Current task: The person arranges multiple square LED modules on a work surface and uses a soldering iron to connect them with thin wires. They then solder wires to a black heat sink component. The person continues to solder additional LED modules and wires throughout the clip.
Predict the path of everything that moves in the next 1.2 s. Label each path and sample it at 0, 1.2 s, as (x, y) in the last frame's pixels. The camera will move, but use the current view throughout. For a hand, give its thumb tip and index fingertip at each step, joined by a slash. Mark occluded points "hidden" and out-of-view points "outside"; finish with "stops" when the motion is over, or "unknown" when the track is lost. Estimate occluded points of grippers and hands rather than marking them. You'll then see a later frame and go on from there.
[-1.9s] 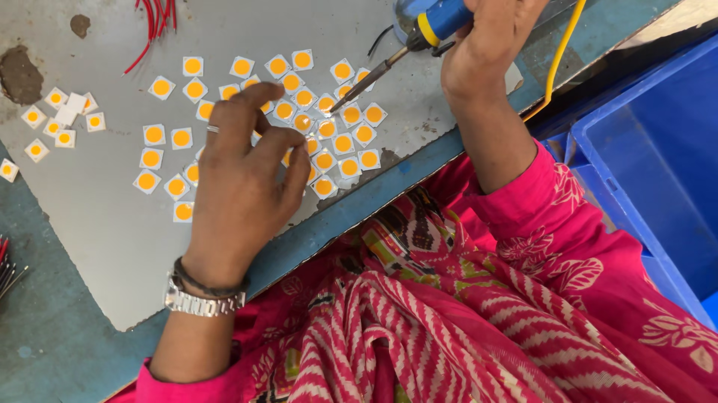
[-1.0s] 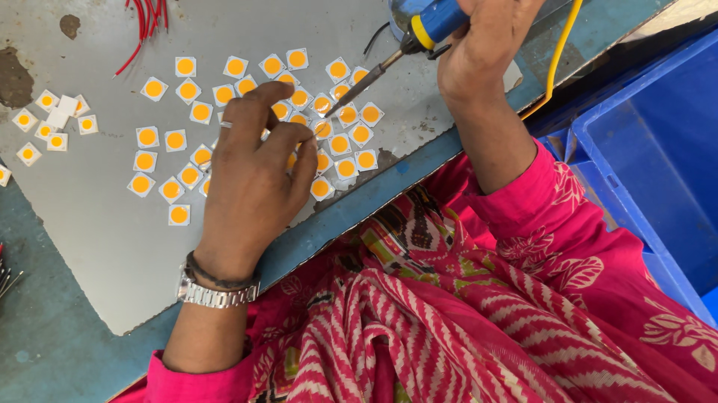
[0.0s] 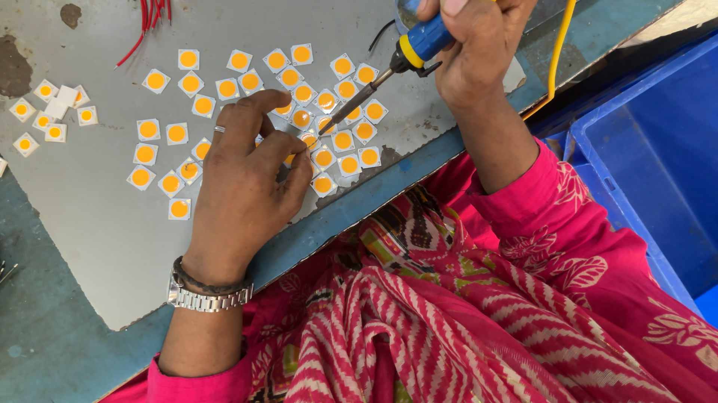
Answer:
blue and yellow soldering iron: (429, 38) (341, 113)
thin piece of solder wire: (312, 146) (183, 245)
left hand: (304, 158)/(297, 152) (169, 255)/(159, 256)
right hand: (457, 3)/outside (366, 95)/(376, 94)

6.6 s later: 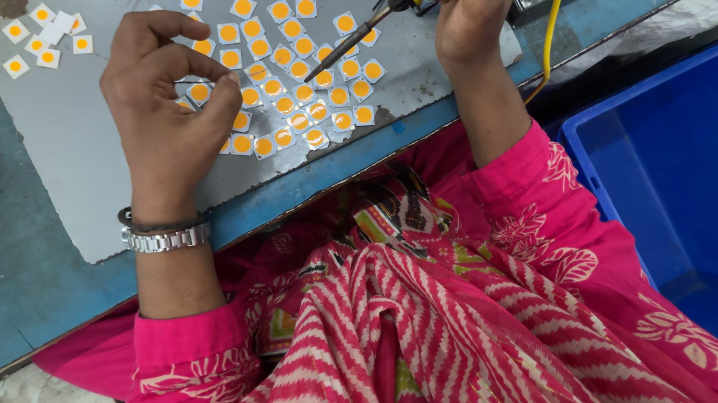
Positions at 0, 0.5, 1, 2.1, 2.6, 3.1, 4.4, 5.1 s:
thin piece of solder wire: (242, 75) (252, 103) (243, 74) (237, 57) (282, 72) (290, 77) outside outside
left hand: (223, 92)/(226, 84) (241, 98)/(239, 90) (224, 56)/(217, 47) (214, 37)/(213, 32) (267, 57)/(260, 56) (277, 64)/(271, 63) outside outside

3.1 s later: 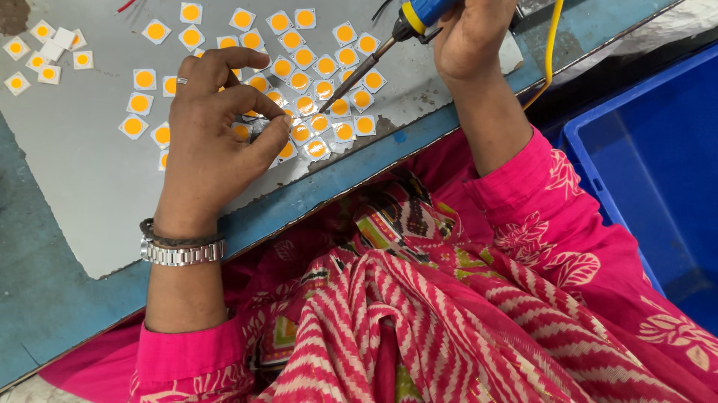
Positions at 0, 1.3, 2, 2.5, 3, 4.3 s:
thin piece of solder wire: (293, 119) outside outside outside outside hidden
batch of large square LED modules: (284, 85) (284, 85) (284, 85) (284, 85) (284, 85) outside
left hand: (281, 126)/(275, 125) outside outside outside outside outside

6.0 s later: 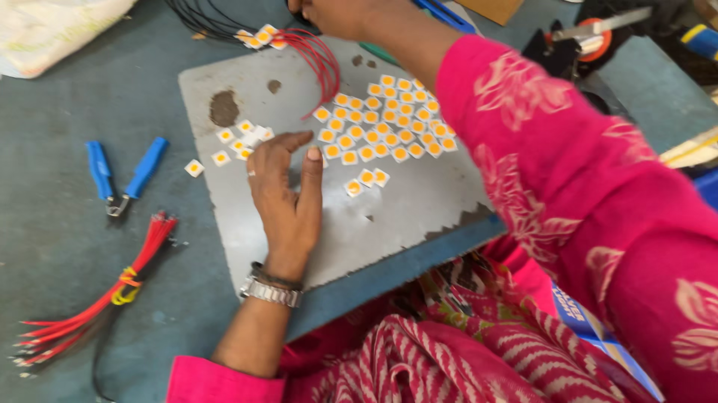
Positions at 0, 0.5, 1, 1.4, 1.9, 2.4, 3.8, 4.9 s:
black round heat sink with cable: (303, 13) (293, 42) (279, 84) (229, 288) (234, 290) (220, 294) (203, 308) (203, 308)
batch of small square LED modules: (240, 141) (240, 141) (240, 141) (240, 141) (273, 152) (297, 184) (451, 230) (451, 230)
small square LED module: (194, 168) (194, 168) (194, 168) (194, 168) (240, 173) hidden hidden hidden
left hand: (316, 152)/(310, 139) (352, 158)/(347, 156) (326, 169)/(245, 132) (283, 289)/(207, 275) (280, 288)/(212, 281) (277, 290)/(204, 293) (456, 272)/(451, 244) (450, 264)/(445, 242)

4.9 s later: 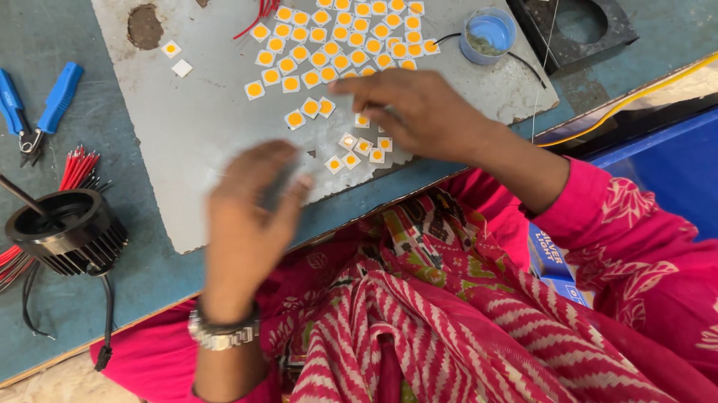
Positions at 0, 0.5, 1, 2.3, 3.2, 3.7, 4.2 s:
small square LED module: (171, 49) (216, 92) (265, 137) hidden hidden hidden hidden
small square LED module: (182, 68) (185, 70) (272, 153) hidden hidden hidden hidden
left hand: (293, 175)/(283, 147) (198, 72)/(172, 36) (278, 160)/(255, 134) (387, 198)/(336, 124) (328, 181)/(295, 122) (312, 174)/(291, 130) (301, 123)/(278, 84)
right hand: (367, 113)/(340, 87) (367, 104)/(350, 74) (371, 100)/(356, 79) (376, 169)/(352, 123) (465, 15)/(469, 19) (433, 12)/outside unknown

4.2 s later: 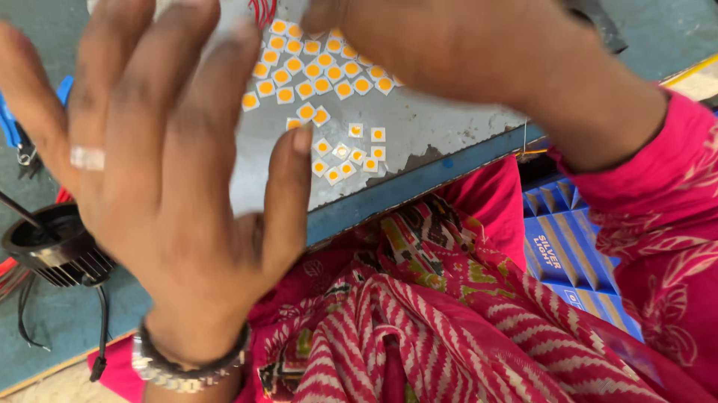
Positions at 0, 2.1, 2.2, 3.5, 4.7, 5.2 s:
blue and yellow soldering iron: hidden hidden hidden (487, 62) (507, 76) (541, 73)
length of solder wire: hidden hidden hidden (344, 154) (354, 166) (363, 172)
left hand: (279, 132)/(249, 89) (290, 228)/(283, 229) (300, 223)/(294, 224) (330, 184)/(324, 179) (338, 195)/(333, 191) (350, 199)/(343, 195)

